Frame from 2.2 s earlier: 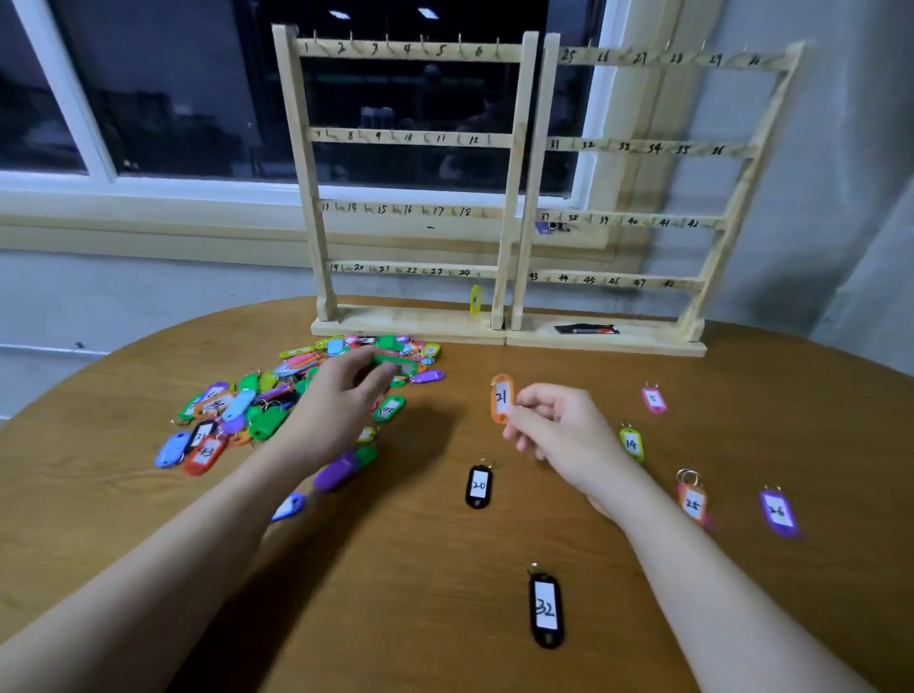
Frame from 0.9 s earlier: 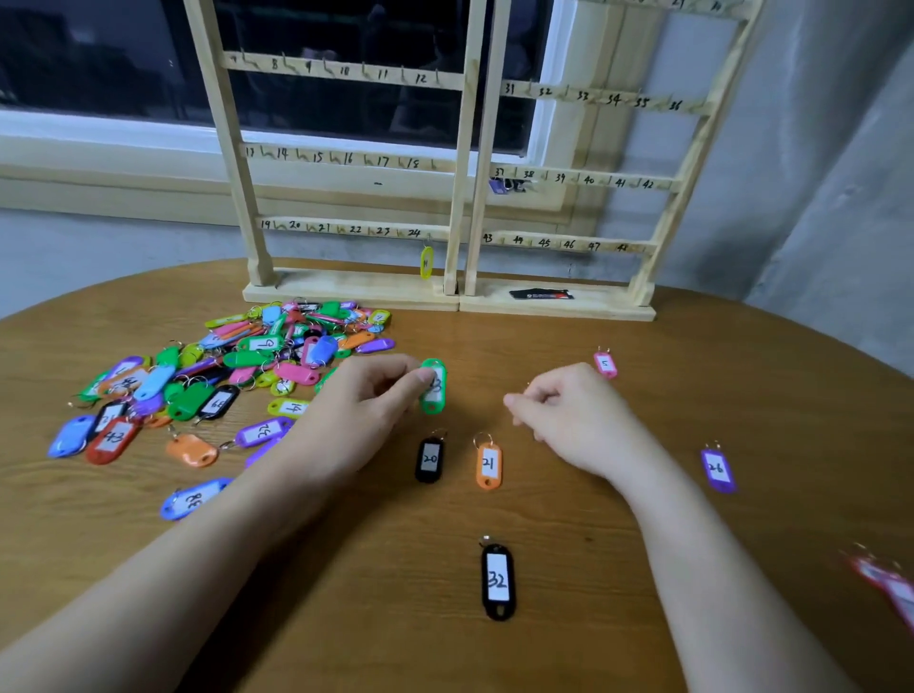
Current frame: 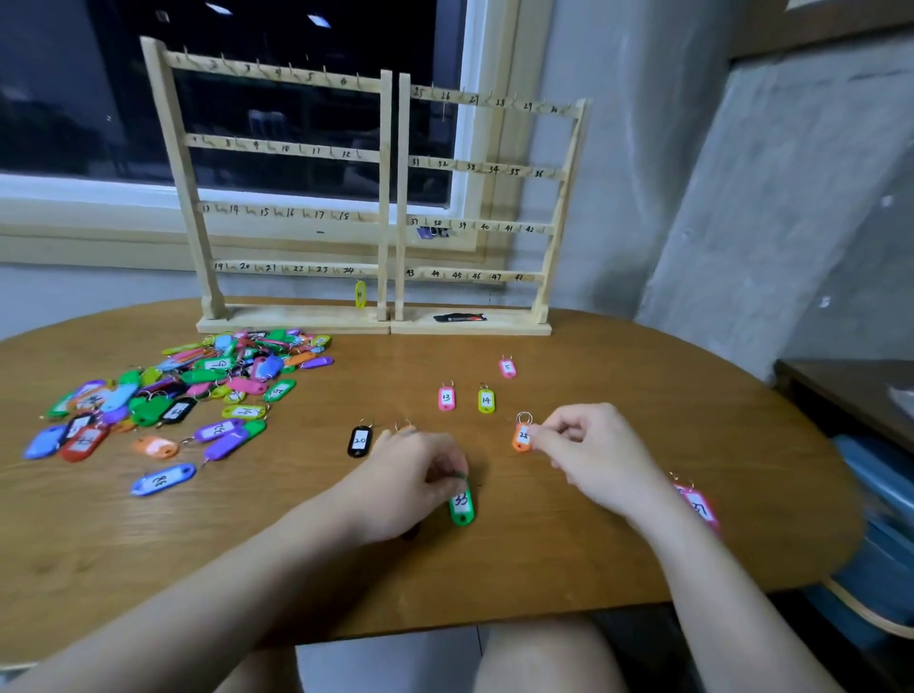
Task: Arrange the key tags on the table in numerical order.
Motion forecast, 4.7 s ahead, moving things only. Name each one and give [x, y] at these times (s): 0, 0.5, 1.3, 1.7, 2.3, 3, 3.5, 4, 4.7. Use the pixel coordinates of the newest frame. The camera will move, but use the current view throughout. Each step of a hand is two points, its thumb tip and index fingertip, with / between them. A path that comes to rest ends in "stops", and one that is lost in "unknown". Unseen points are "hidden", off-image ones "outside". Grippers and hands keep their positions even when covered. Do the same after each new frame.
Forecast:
green key tag 20: [278, 390] [278, 390] [278, 390] [273, 391] [274, 381] [331, 377] [363, 431] [367, 442] [367, 442]
yellow key tag 14: [244, 412] [244, 412] [244, 412] [244, 412] [242, 405] [226, 383] [231, 368] [410, 385] [492, 393]
left hand: [464, 483]/[462, 480] [324, 413]/[321, 414] [243, 400]/[240, 386] [226, 392]/[221, 379] [246, 404]/[231, 399] [210, 378]/[211, 384] [218, 372]/[217, 391] [400, 376]/[391, 392] [377, 357]/[365, 365]
right hand: [528, 427]/[534, 454] [492, 420]/[504, 448] [279, 382]/[268, 370] [275, 388]/[270, 384] [282, 374]/[293, 382] [327, 372]/[310, 377] [344, 424]/[343, 422] [481, 333]/[482, 361] [499, 336]/[495, 364]

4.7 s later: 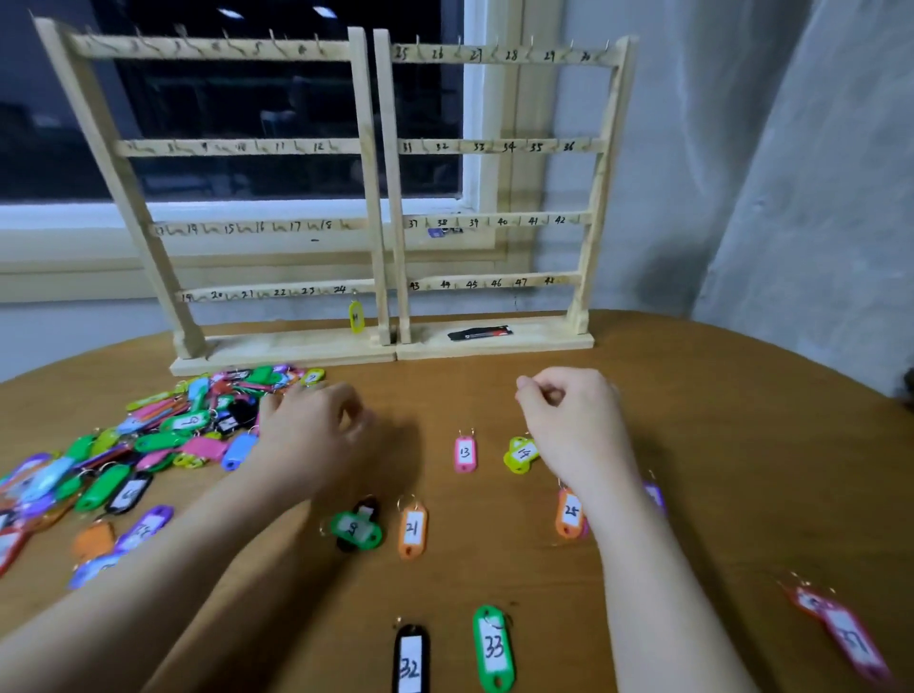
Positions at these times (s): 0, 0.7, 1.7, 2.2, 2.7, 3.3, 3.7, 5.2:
purple key tag 13: [302, 409] [302, 409] [321, 416] [355, 424] [361, 418] [365, 414] [389, 394] [771, 438]
blue key tag 7: [240, 450] [240, 450] [247, 426] [264, 428] [286, 459] [281, 456] [262, 426] [635, 399]
left hand: [372, 406]/[357, 418] [246, 443]/[240, 426] [228, 419]/[249, 406] [238, 423]/[241, 420] [266, 462]/[280, 446] [267, 466]/[265, 464] [242, 452]/[240, 439] [632, 389]/[613, 405]
right hand: [527, 374]/[524, 412] [331, 416]/[331, 405] [336, 415]/[325, 419] [371, 429]/[361, 433] [376, 423]/[364, 426] [381, 419]/[367, 420] [405, 401]/[388, 398] [778, 446]/[770, 448]

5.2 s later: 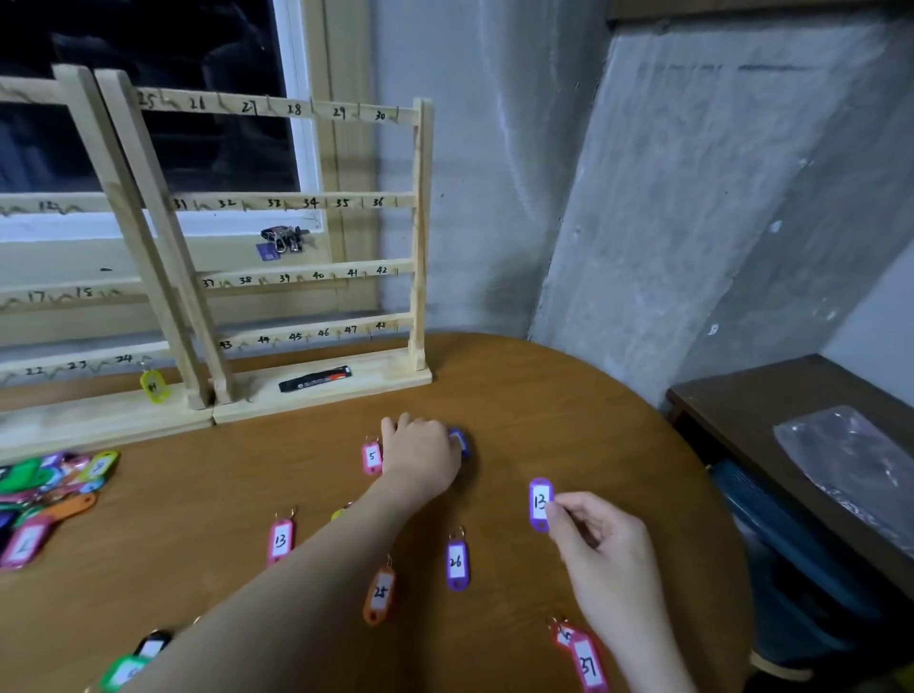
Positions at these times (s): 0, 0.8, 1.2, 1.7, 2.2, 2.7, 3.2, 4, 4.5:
purple key tag 13: [541, 503] [288, 540] [275, 537] stops
pink key tag 7: [24, 543] [24, 543] [24, 543] [24, 543] [15, 551] [27, 537] [36, 531] [180, 523] [409, 463]
pink key tag 26: outside outside outside outside outside outside outside outside [183, 547]
left hand: [455, 437]/[442, 450] outside outside outside outside outside outside outside [156, 537]/[167, 537]
right hand: [546, 510]/[539, 513] [298, 530]/[304, 561] [277, 520]/[281, 537] [41, 540]/[22, 511] [0, 555]/[25, 532] [27, 533]/[41, 537] [38, 523]/[49, 530] [178, 547]/[170, 558] [422, 484]/[405, 497]

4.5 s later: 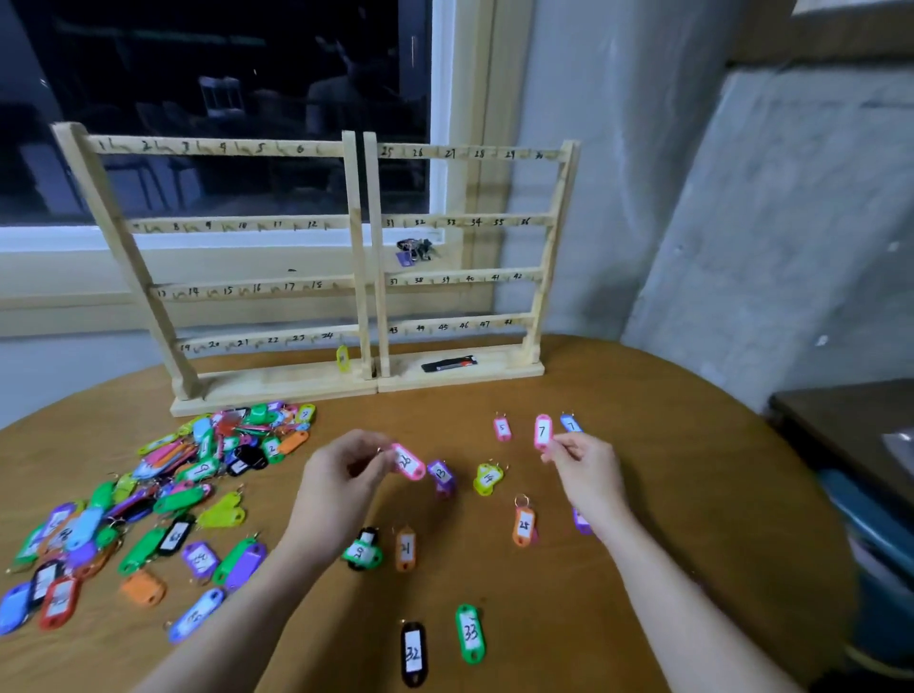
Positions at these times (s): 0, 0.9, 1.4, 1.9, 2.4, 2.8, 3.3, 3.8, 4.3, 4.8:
pink key tag 7: [543, 432] [571, 429] stops
pink key tag 26: [407, 462] [495, 519] [575, 510] [572, 519] stops
blue key tag 38: [196, 614] [196, 614] [196, 614] [196, 614] [196, 614] [204, 607] [193, 603] [180, 601] [164, 599] [175, 594]
left hand: [392, 451]/[398, 452] [487, 504]/[487, 508] [569, 496]/[573, 499] [529, 476]/[531, 476] [194, 558]/[201, 553] [207, 620]/[183, 607] [198, 604]/[176, 608] [179, 597]/[155, 616] [132, 600]/[161, 579] [150, 600]/[150, 593]
right hand: [554, 449]/[543, 456] [587, 429]/[586, 434] [672, 447]/[662, 451] [617, 455]/[606, 462] [371, 493]/[364, 506] [243, 572]/[247, 528] [248, 565]/[256, 579] [257, 556]/[255, 577] [255, 566]/[253, 583] [249, 564]/[249, 585]

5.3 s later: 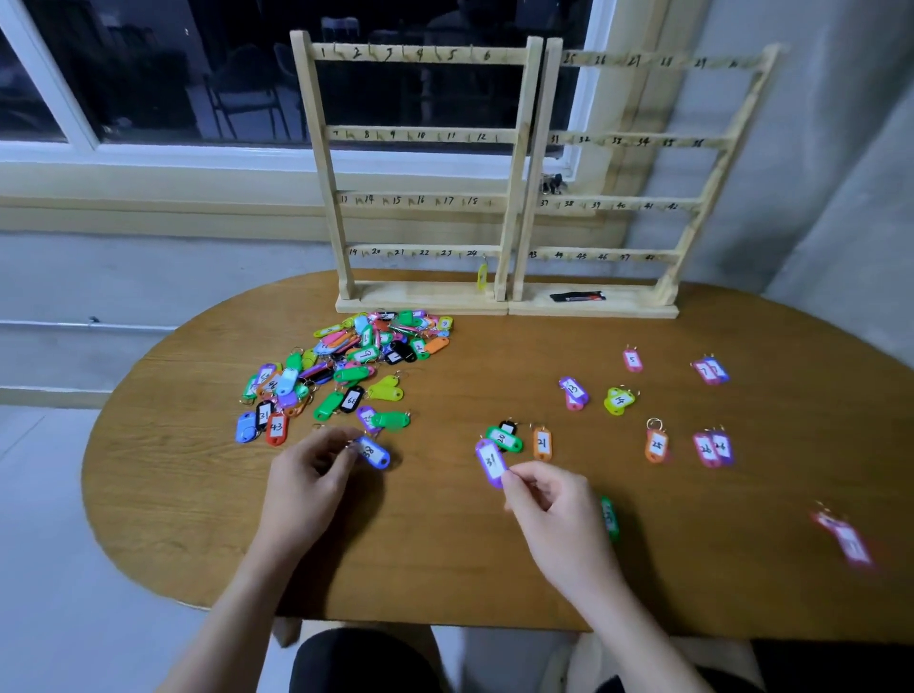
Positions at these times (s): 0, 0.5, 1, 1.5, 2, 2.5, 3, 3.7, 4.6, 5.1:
purple key tag 31: [491, 462] [627, 530] [529, 511] [508, 507] [518, 515] stops
blue key tag 38: [371, 451] [517, 505] [478, 491] [471, 504] [547, 498] [754, 526] [887, 529] stops
left hand: [352, 452]/[363, 440] [499, 498]/[512, 492] [456, 483]/[472, 474] [455, 494]/[468, 485] [536, 484]/[548, 477] [753, 521]/[767, 501] [889, 515]/[903, 500] [812, 456]/[825, 449] [322, 444]/[304, 429] [318, 444]/[322, 426]
right hand: [507, 476]/[499, 498] [638, 553]/[631, 570] [542, 515]/[548, 547] [516, 504]/[542, 539] [648, 537]/[667, 574] [825, 594]/[848, 649] outside [904, 597]/outside [420, 445]/[423, 455] [383, 423]/[384, 431]

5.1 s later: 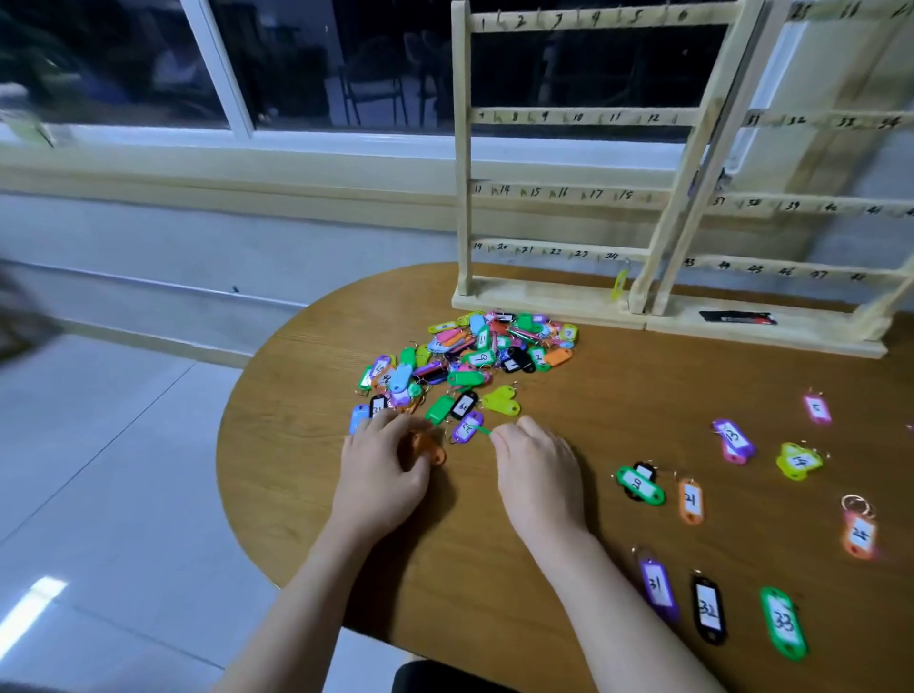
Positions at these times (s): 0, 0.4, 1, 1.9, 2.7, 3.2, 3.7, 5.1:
orange key tag 38: [428, 449] [433, 452] [446, 459] [468, 447] [466, 434] [552, 467] [866, 580] outside
green key tag 43: [486, 430] [503, 423] [499, 426] [482, 438] [495, 436] [638, 522] outside outside
left hand: [429, 452]/[433, 433] [430, 452]/[441, 437] [427, 458]/[447, 451] [449, 456]/[444, 441] [450, 434]/[435, 445] [534, 458]/[524, 464] [827, 542]/[827, 545] outside
right hand: [497, 440]/[497, 448] [517, 432]/[505, 436] [504, 433]/[505, 448] [494, 437]/[492, 455] [513, 430]/[510, 427] [679, 535]/[680, 537] outside outside

